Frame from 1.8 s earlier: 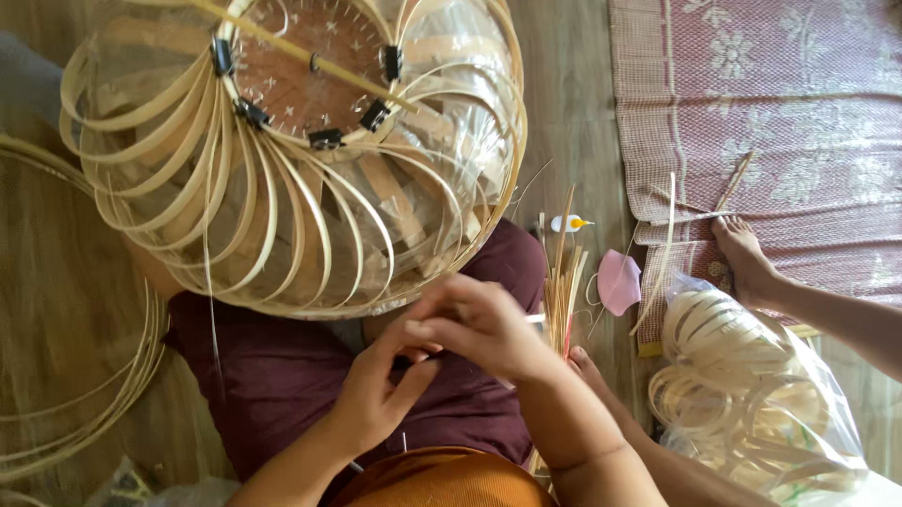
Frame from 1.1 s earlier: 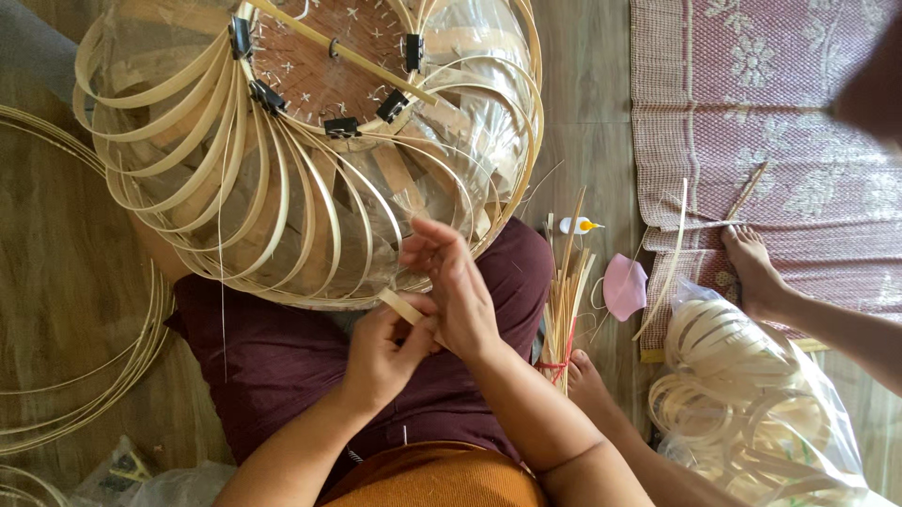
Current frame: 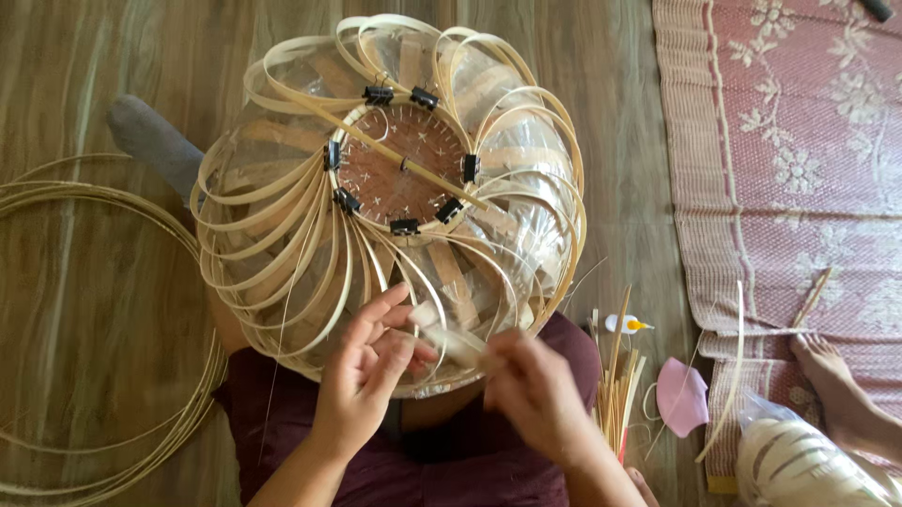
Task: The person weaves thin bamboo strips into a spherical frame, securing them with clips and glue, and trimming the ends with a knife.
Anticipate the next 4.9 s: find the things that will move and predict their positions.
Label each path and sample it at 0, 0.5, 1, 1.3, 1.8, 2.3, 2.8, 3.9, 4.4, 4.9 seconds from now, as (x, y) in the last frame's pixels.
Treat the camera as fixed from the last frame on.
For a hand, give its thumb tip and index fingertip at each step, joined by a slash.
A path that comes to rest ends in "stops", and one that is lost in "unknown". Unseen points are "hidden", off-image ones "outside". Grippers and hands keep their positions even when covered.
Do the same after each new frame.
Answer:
pair of thin bamboo strips: (458, 342) (492, 283) (445, 272) (441, 267) (443, 261) (445, 260) (524, 221) (561, 285) (568, 302) (562, 306)
left hand: (402, 348)/(409, 312) (396, 313)/(379, 275) (419, 313)/(410, 256) (417, 311)/(408, 253) (419, 310)/(407, 250) (418, 305)/(404, 249) (430, 313)/(406, 243) (433, 306)/(412, 238) (438, 308)/(419, 236) (439, 306)/(421, 235)
right hand: (484, 366)/(483, 358) (491, 318)/(495, 309) (456, 285)/(454, 266) (458, 280)/(455, 262) (461, 278)/(459, 260) (453, 270)/(447, 243) (396, 224)/(407, 198) (450, 243)/(441, 227) (451, 249)/(439, 224) (436, 246)/(435, 227)

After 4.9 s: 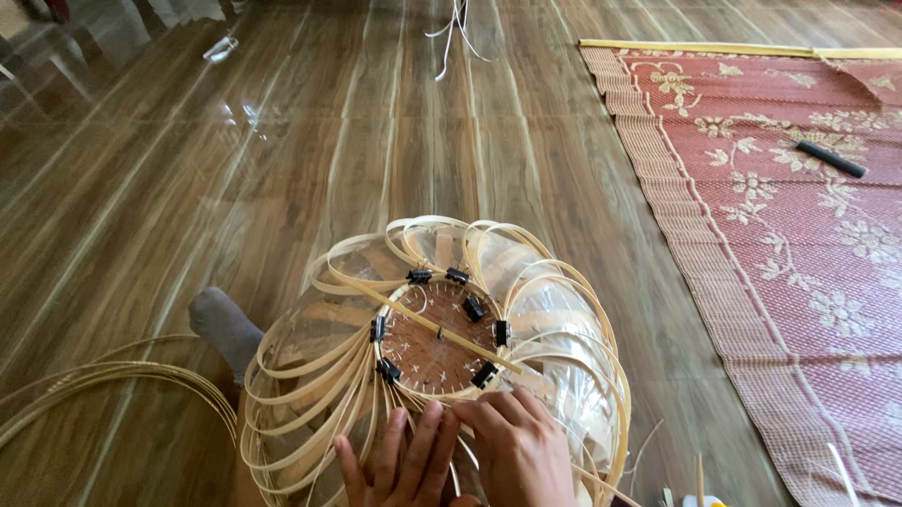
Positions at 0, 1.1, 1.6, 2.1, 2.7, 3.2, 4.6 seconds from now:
pair of thin bamboo strips: (592, 479) (574, 483) (551, 483) (556, 503) outside outside hidden
small glue bottle with yellow cap: (703, 501) (703, 501) (703, 501) (676, 503) (727, 480) (419, 479) (459, 464)
left hand: (471, 493)/(446, 418) (467, 489)/(443, 416) (462, 485)/(435, 415) (461, 500)/(439, 427) (471, 506)/(444, 435) (479, 506)/(447, 434) (490, 505)/(461, 435)
right hand: (461, 428)/(458, 409) (452, 409)/(462, 404) (806, 473)/(826, 464) (669, 492)/(715, 475) (755, 456)/(779, 431) (458, 460)/(475, 412) (471, 453)/(496, 412)

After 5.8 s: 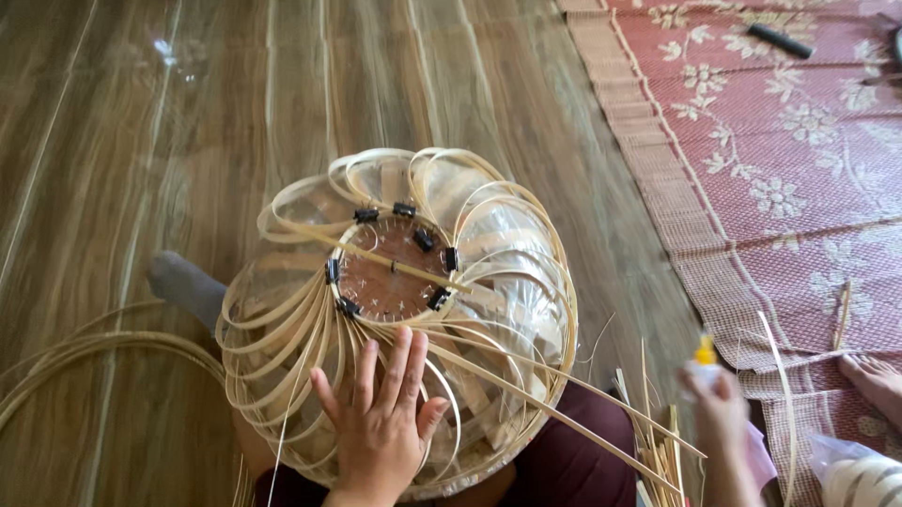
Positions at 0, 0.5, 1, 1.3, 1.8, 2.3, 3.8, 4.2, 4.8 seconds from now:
pair of thin bamboo strips: (557, 397) (522, 415) (505, 416) (510, 417) (488, 402) hidden (518, 476) stops
black binder clip: (424, 239) (424, 239) (424, 239) (424, 239) (416, 293) (395, 337) (398, 312) stops
small glue bottle with yellow cap: (705, 369) (652, 365) (635, 370) stops
left hand: (445, 398)/(418, 339) (449, 417)/(419, 355) (468, 416)/(421, 353) (472, 410)/(428, 351) (476, 401)/(428, 342) (478, 399)/(436, 349) outside outside outside
right hand: (690, 370)/(697, 362) (636, 359)/(662, 346) (770, 332)/(790, 320) (490, 257)/(493, 232) (429, 290)/(426, 278) (392, 326)/(390, 320) outside/(554, 495) outside/(599, 490) outside/(576, 491)

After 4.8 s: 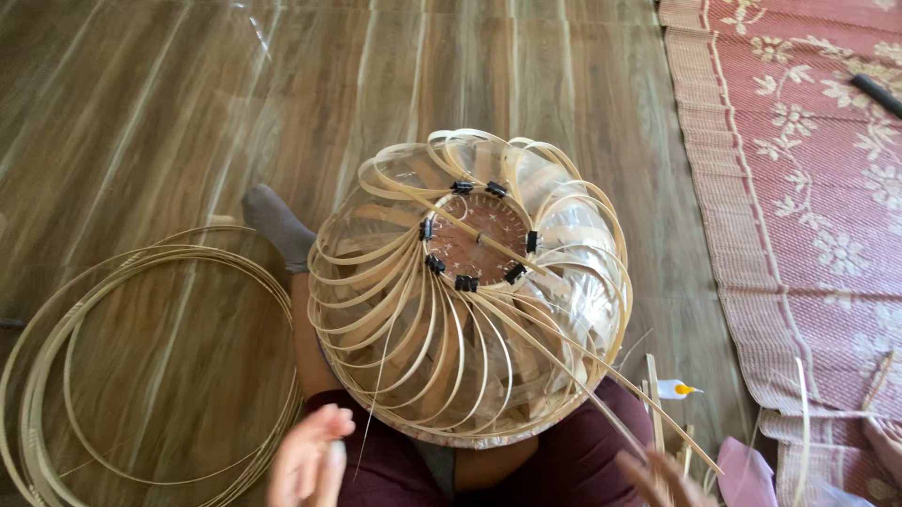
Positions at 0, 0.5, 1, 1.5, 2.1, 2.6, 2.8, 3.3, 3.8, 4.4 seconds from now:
spherical woven bamboo frame: (469, 287) (460, 254) (467, 243) (474, 252) (459, 245) stops
pair of thin bamboo strips: (592, 377) (548, 350) (578, 346) (594, 311) (594, 311) (594, 311) (594, 311) (594, 311) (594, 311) (526, 310)
wooden-handled knife: hidden hidden hidden hidden outside (553, 442) (537, 433) (511, 424) (403, 419) (381, 409)
left hand: (338, 449)/(326, 414) (415, 424)/(401, 403) (410, 418)/(407, 401) (441, 413)/(436, 391) (414, 419)/(420, 407) (404, 445)/(412, 430) (405, 442)/(414, 426) (403, 433)/(404, 410) (450, 402)/(460, 383) (419, 381)/(425, 363)
right hand: (571, 485)/(570, 463) outside (616, 482)/(608, 475) (632, 419)/(639, 409) outside/(685, 483) (516, 450)/(522, 422) (500, 439)/(505, 415) (477, 431)/(476, 407) (609, 377)/(635, 343) (470, 417)/(466, 407)

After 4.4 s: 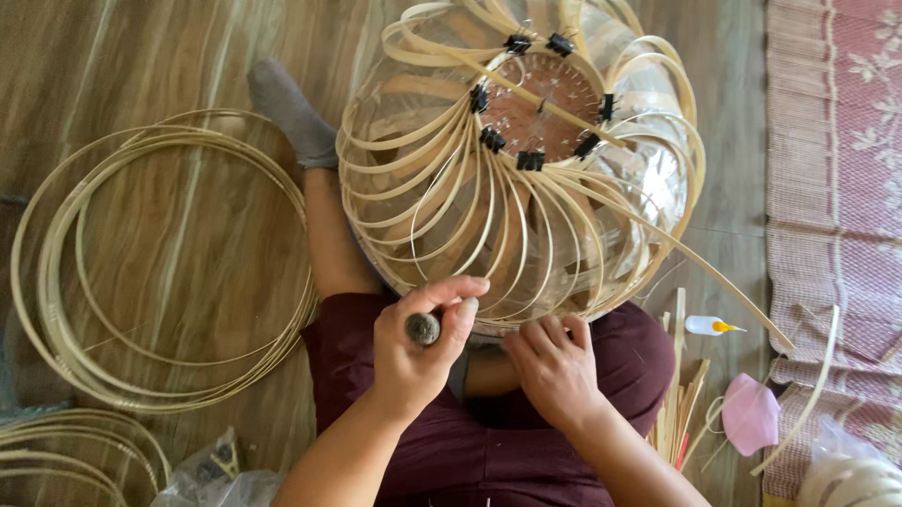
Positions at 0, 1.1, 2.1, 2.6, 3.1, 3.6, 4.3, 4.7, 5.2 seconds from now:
spherical woven bamboo frame: (520, 161) (520, 161) (520, 161) (520, 161) (520, 161) (520, 161) (509, 167) (510, 202) (507, 215)
pair of thin bamboo strips: (599, 246) (640, 242) (585, 234) (577, 236) (566, 240) (584, 242) hidden hidden hidden
wooden-handled knife: (426, 330) (455, 435) (445, 328) (446, 330) (487, 359) (597, 357) (666, 190) (565, 343) hidden
left hand: (470, 306)/(480, 288) (515, 424)/(523, 405) (478, 299)/(472, 274) (477, 300)/(471, 277) (524, 331)/(517, 319) (577, 426)/(559, 334) (425, 333)/(428, 327) (339, 288)/(337, 264) (375, 312)/(373, 289)
right hand: (507, 347)/(504, 337) (702, 322)/(720, 308) (538, 320)/(544, 315) (534, 321)/(542, 314) (531, 321)/(545, 318) (560, 360)/(562, 334) (647, 227)/(648, 238) (577, 390)/(578, 355) (623, 397)/(627, 378)

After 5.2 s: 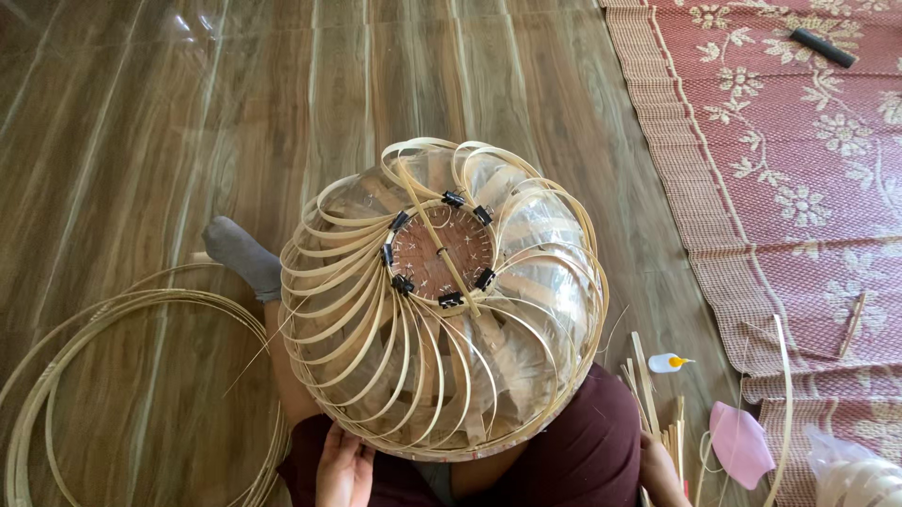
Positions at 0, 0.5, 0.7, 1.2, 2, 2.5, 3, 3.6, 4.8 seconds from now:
spherical woven bamboo frame: (443, 300) (437, 300) (438, 304) (447, 273) stops
flat bamboo strip: hidden hidden hidden (662, 313) (476, 412) (490, 446) (468, 436) (475, 461) (525, 438)
flat bamboo strip: hidden hidden hidden hidden (484, 402) (700, 393) (751, 477) (777, 488) hidden
left hand: (352, 429)/(348, 407) (346, 433)/(345, 408) (343, 434)/(341, 411) (319, 450)/(296, 427) (449, 393)/(433, 362) (405, 390)/(398, 367) (382, 378)/(379, 372) (379, 395)/(386, 378) (478, 395)/(478, 378)
right hand: (607, 433)/(607, 411) (630, 443)/(648, 444) (620, 466)/(649, 467) (657, 413)/(652, 406) (548, 456)/(534, 449) (705, 436)/(705, 405) (809, 485)/(831, 479) (687, 405)/(690, 409) (659, 429)/(666, 426)

